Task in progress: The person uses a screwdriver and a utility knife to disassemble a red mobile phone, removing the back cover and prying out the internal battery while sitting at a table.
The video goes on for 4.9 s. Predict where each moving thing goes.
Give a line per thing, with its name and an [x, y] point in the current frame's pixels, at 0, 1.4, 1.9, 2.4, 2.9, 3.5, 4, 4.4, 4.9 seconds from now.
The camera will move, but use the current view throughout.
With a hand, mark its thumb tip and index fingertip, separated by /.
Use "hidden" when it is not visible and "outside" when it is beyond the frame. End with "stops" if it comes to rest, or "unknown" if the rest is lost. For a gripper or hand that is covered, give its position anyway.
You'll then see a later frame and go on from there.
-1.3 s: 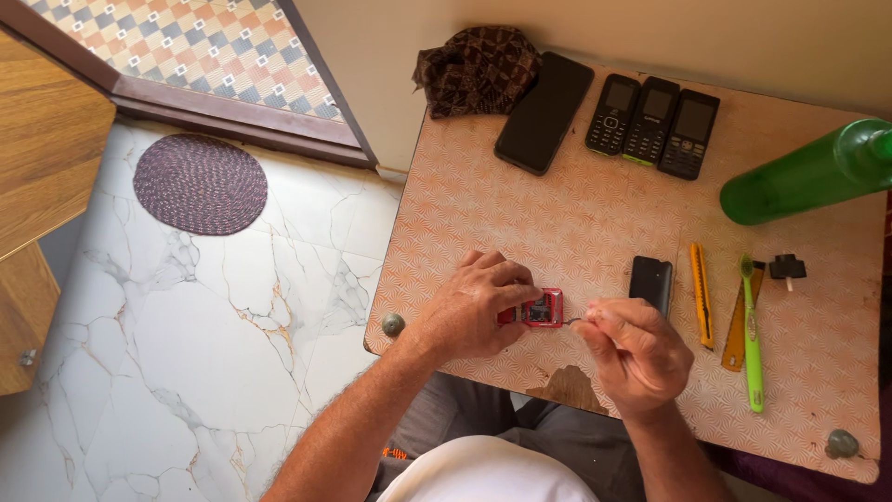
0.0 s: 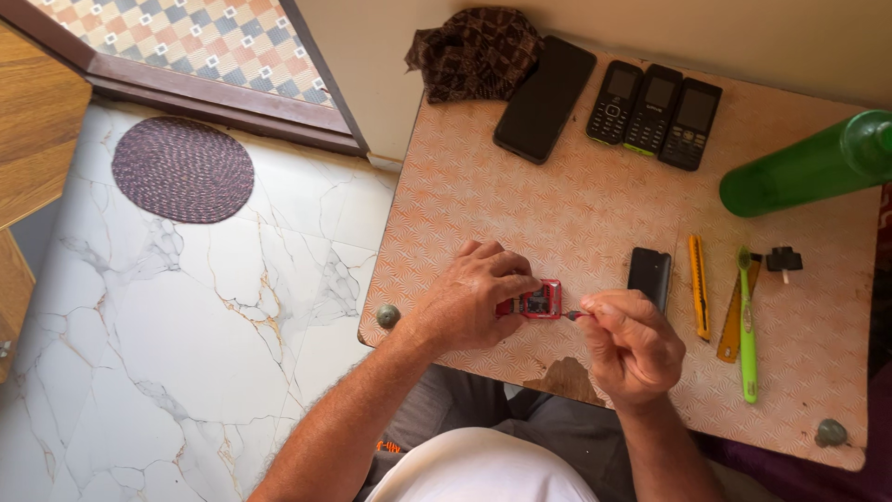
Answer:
red precision screwdriver: [584, 315] [603, 301] [604, 303] [603, 301] [602, 301] [623, 307] [600, 303] [611, 305] [608, 305]
left hand: [518, 322]/[535, 286] [526, 315]/[543, 281] [528, 316]/[544, 279] [528, 317]/[545, 280] [527, 318]/[546, 272] [527, 316]/[550, 248] stops
right hand: [580, 316]/[599, 312] [599, 306]/[618, 294] [590, 320]/[614, 302] [591, 320]/[614, 303] [597, 319]/[609, 299] [617, 312]/[653, 303] [602, 309]/[618, 300] [603, 311]/[622, 297] [603, 319]/[623, 304]

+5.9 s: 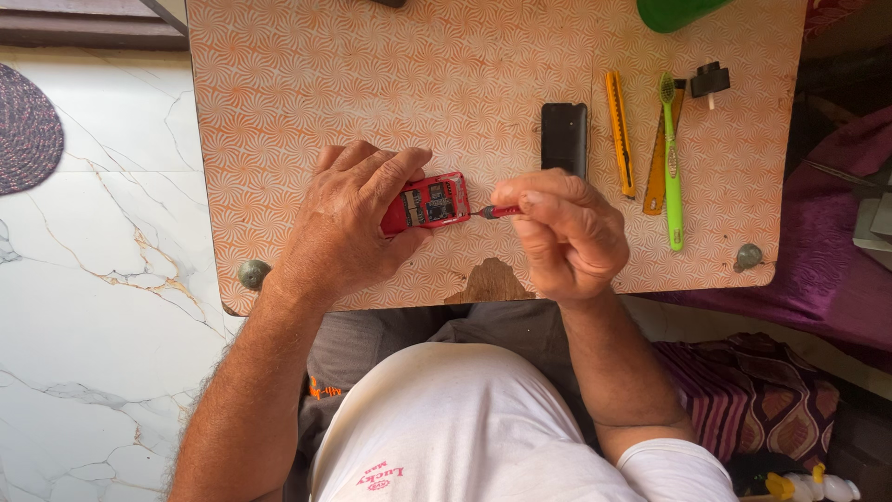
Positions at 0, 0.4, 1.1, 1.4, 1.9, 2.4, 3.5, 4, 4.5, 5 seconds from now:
red mobile phone: [410, 208] [411, 206] [409, 208] [409, 208] [409, 207] [409, 207] [408, 207] [409, 207] [410, 208] [430, 198]
red precision screwdriver: [511, 211] [507, 212] [521, 205] [522, 202] [524, 202] [527, 203] [499, 218] [509, 208] [522, 203] [550, 189]
left hand: [425, 237]/[426, 156] [424, 236]/[428, 155] [423, 238]/[425, 159] [425, 237]/[426, 156] [423, 237]/[425, 158] [423, 237]/[426, 157] [423, 236]/[425, 159] [424, 235]/[426, 158] [426, 238]/[427, 158] [434, 212]/[430, 191]
right hand: [516, 215]/[520, 201] [509, 233]/[522, 214] [513, 214]/[528, 184] [517, 209]/[529, 185] [516, 209]/[534, 184] [521, 209]/[542, 185] [494, 245]/[511, 228] [496, 228]/[521, 199] [516, 206]/[534, 185] [550, 192]/[591, 164]

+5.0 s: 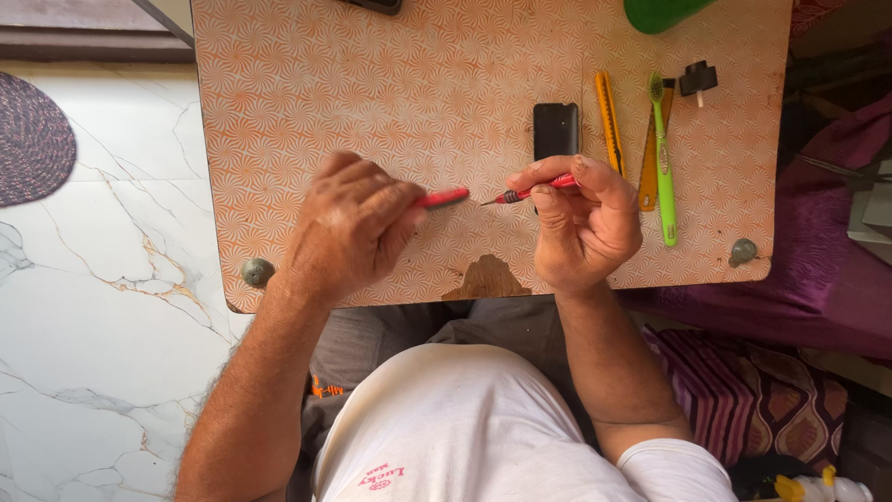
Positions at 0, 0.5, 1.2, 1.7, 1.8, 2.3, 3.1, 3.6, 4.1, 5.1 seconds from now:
red mobile phone: [425, 201] [397, 185] [407, 193] [424, 195] [430, 194] [407, 200] stops
red precision screwdriver: [539, 188] [550, 183] [552, 182] [563, 178] [561, 179] [540, 187] [514, 204] [498, 192] [535, 200] [480, 199]
left hand: [429, 214]/[425, 194] [410, 204]/[399, 154] [419, 211]/[410, 167] [419, 223]/[425, 177] [424, 217]/[426, 186] [418, 233]/[424, 169] stops
right hand: [541, 192]/[578, 163] [548, 185]/[587, 155] [552, 183]/[592, 151] [563, 184]/[603, 147] [563, 184]/[602, 148] [542, 188]/[582, 157] [502, 214]/[529, 187] [475, 215]/[479, 175] [506, 210]/[516, 184] [602, 138]/[620, 96]

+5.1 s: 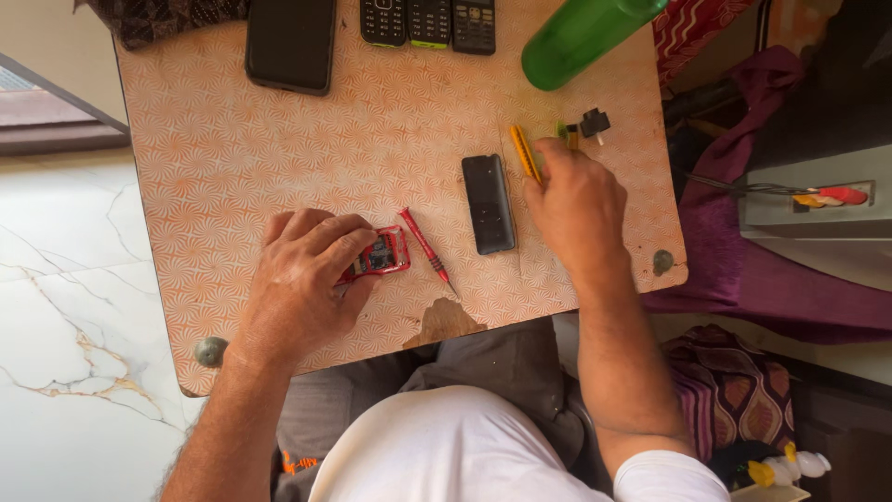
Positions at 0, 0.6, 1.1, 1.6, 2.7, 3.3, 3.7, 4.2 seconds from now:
yellow utility knife: [530, 163] [492, 283] [498, 290] [465, 317] [474, 274] [456, 288] stops
left hand: [372, 286]/[373, 235] [385, 289]/[384, 230] [388, 282]/[374, 238] stops
right hand: [531, 182]/[539, 146] [484, 279]/[493, 272] [502, 290]/[503, 280] [472, 328]/[467, 313] [479, 286]/[473, 260] [457, 290]/[466, 299] [467, 291]/[463, 284] [463, 288]/[466, 278]

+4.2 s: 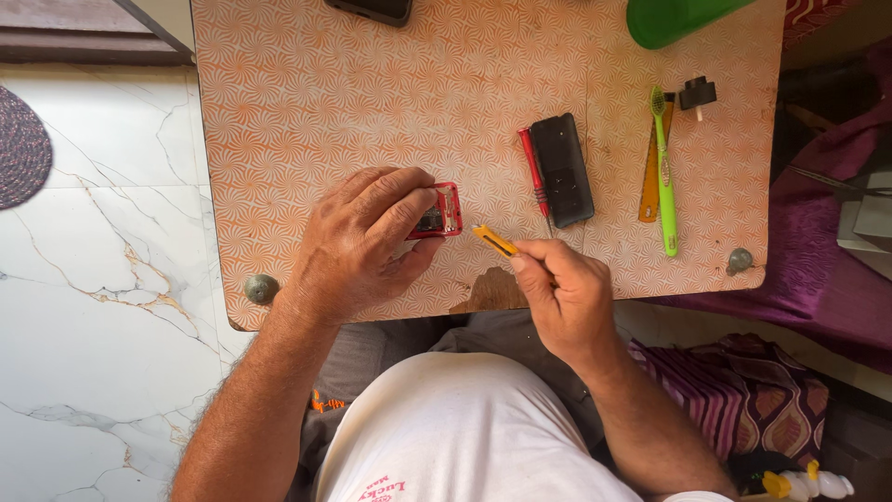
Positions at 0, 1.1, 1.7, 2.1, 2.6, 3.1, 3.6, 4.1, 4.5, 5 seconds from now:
red mobile phone: [422, 220] [422, 216] [427, 198] [395, 201] [395, 201] [395, 201] [395, 201] [386, 208] [439, 207] [442, 223]
yellow utility knife: [514, 252] [499, 258] [514, 241] [502, 265] [448, 259] [635, 140] [653, 122] [620, 116] stops
left hand: [438, 239]/[432, 194] [439, 232]/[434, 189] [434, 219]/[432, 179] [393, 215]/[407, 153] [345, 185]/[361, 151] [355, 190]/[369, 156] [346, 191]/[359, 158] [298, 180]/[298, 137] [361, 183]/[343, 136] [410, 224]/[407, 186]
right hand: [515, 256]/[519, 246] [506, 256]/[494, 267] [525, 245]/[511, 249] [477, 267]/[483, 256] [468, 265]/[472, 252] [623, 158]/[625, 170] [661, 144]/[662, 116] [415, 239]/[394, 175] [451, 218]/[452, 193] [442, 250]/[436, 221]

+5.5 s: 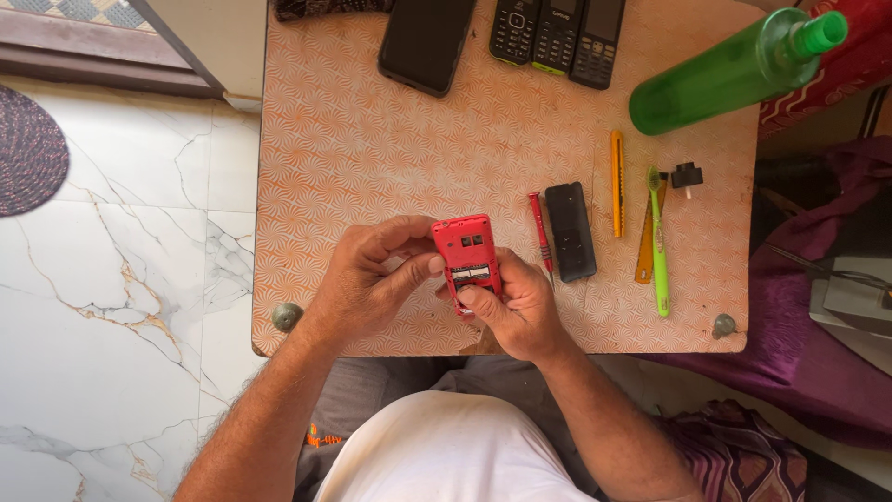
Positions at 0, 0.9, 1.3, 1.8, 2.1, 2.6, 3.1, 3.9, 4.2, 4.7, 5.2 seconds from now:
red mobile phone: [468, 266] [464, 281] [455, 274] [470, 289] [471, 276] [470, 274] [470, 274] [481, 263] [466, 267] [462, 226] [500, 231]
left hand: [443, 264]/[442, 235] [431, 281]/[444, 232] [422, 270]/[435, 219] [444, 271]/[454, 221] [451, 275]/[455, 226] [437, 257]/[442, 220] [440, 265]/[446, 230] [432, 262]/[441, 226] [436, 261]/[438, 239] [426, 258]/[415, 230] [463, 309]/[479, 273]
right hand: [465, 292]/[459, 261] [482, 290]/[465, 244] [470, 284]/[468, 232] [485, 295]/[465, 240] [477, 317]/[471, 240] [496, 291]/[487, 237] [479, 290]/[475, 242] [492, 265]/[491, 216] [461, 300]/[461, 223] [466, 264]/[535, 187] [473, 262]/[512, 180]

